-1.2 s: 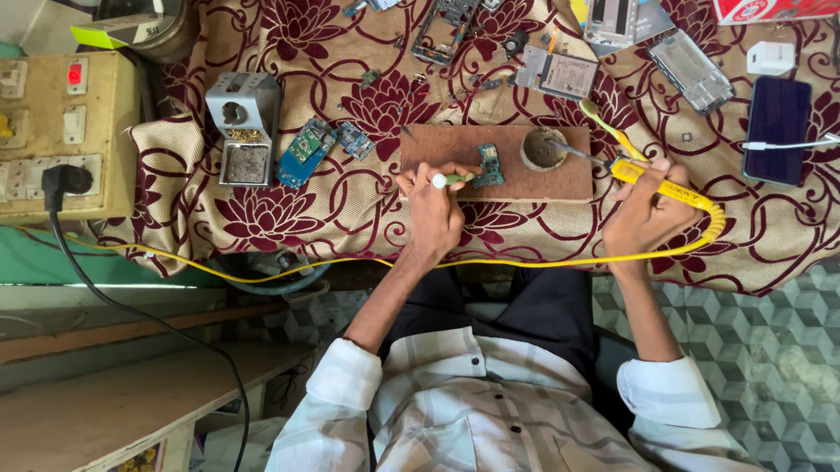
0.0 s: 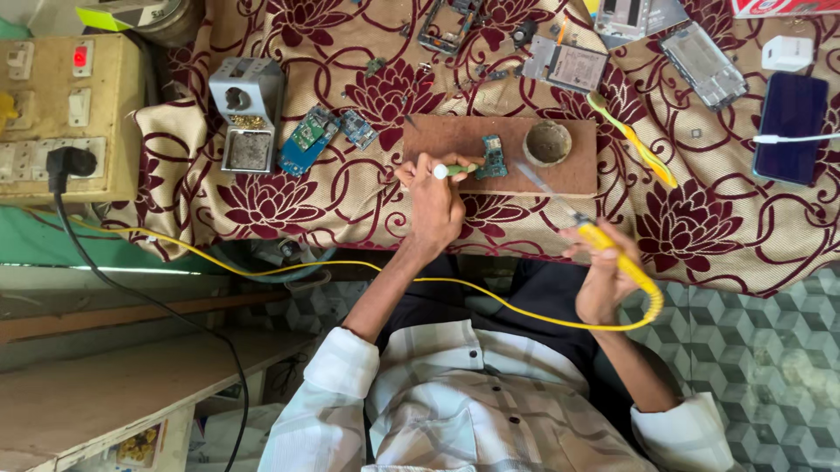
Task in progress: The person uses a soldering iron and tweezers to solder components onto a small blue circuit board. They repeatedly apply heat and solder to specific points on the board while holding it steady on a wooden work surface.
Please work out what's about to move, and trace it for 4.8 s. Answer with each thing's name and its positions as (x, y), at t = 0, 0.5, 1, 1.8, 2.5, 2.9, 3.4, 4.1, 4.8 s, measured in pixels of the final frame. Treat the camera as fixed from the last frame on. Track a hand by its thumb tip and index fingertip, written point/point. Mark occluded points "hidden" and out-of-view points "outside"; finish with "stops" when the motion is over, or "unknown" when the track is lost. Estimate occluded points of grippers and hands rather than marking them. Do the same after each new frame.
yellow soldering iron: (591, 232) (567, 231) (569, 229) (584, 236) (586, 235) (582, 230) (571, 236) (586, 241) (569, 247)
green screwdriver with white cap: (455, 169) (453, 171) (452, 173) (441, 171) (443, 175) (438, 177) (443, 180) (444, 187) (442, 193)
left hand: (448, 190)/(461, 167) (447, 192)/(459, 168) (445, 196)/(459, 169) (438, 184)/(448, 167) (439, 189)/(449, 170) (435, 200)/(440, 173) (443, 200)/(446, 176) (445, 206)/(448, 179) (442, 206)/(450, 183)
right hand: (609, 246)/(603, 218) (570, 244)/(573, 218) (581, 238)/(575, 216) (601, 242)/(588, 223) (603, 243)/(591, 222) (602, 244)/(594, 220) (584, 246)/(578, 225) (605, 250)/(594, 228) (568, 259)/(579, 236)

